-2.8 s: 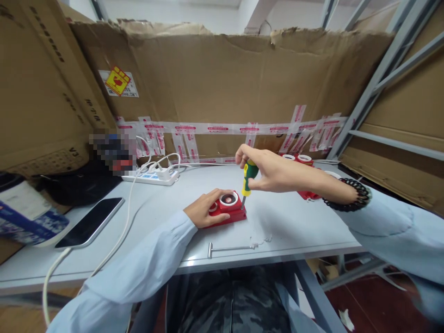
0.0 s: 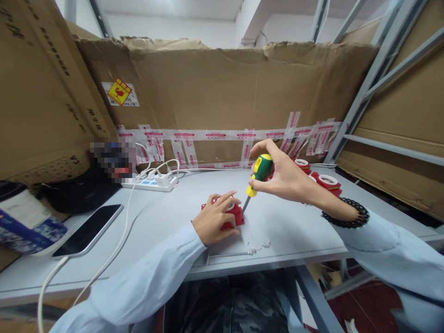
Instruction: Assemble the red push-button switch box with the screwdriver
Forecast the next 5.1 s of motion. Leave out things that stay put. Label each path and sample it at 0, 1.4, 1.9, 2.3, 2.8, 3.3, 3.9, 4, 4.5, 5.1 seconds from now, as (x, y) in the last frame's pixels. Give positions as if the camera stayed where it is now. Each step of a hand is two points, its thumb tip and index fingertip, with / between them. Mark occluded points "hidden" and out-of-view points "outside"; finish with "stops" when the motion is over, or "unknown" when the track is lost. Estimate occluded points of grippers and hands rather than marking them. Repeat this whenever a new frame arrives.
green and yellow screwdriver: (256, 180) (245, 175) (235, 178) (237, 178) (239, 177) stops
left hand: (240, 234)/(234, 229) (226, 223)/(228, 199) (226, 224)/(228, 199) (226, 224)/(228, 200) (226, 224)/(229, 200) (227, 223)/(230, 199) stops
right hand: (254, 183)/(253, 157) (243, 163)/(248, 160) (228, 168)/(228, 163) (232, 168)/(235, 165) (239, 174)/(235, 165) (237, 170)/(234, 158) (236, 170)/(233, 162) (236, 171)/(232, 160) (236, 171)/(233, 160) (237, 172)/(235, 154)

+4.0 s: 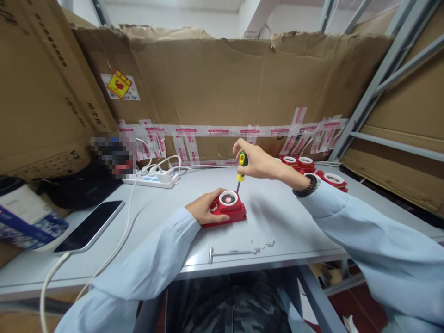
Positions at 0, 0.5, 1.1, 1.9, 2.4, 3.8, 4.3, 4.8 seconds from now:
green and yellow screwdriver: (241, 172) (240, 170) (242, 171) (256, 169) (252, 189) (221, 174) (227, 174) (215, 177)
left hand: (229, 218)/(232, 195) (229, 218)/(231, 195) (228, 218)/(231, 195) (229, 218)/(229, 186) (236, 237)/(235, 234) (227, 220)/(223, 202) stops
right hand: (239, 168)/(235, 156) (239, 168)/(236, 156) (240, 169)/(238, 150) (254, 168)/(255, 142) (249, 190)/(247, 164) (217, 163)/(221, 161) (223, 163)/(229, 161) (207, 164)/(211, 162)

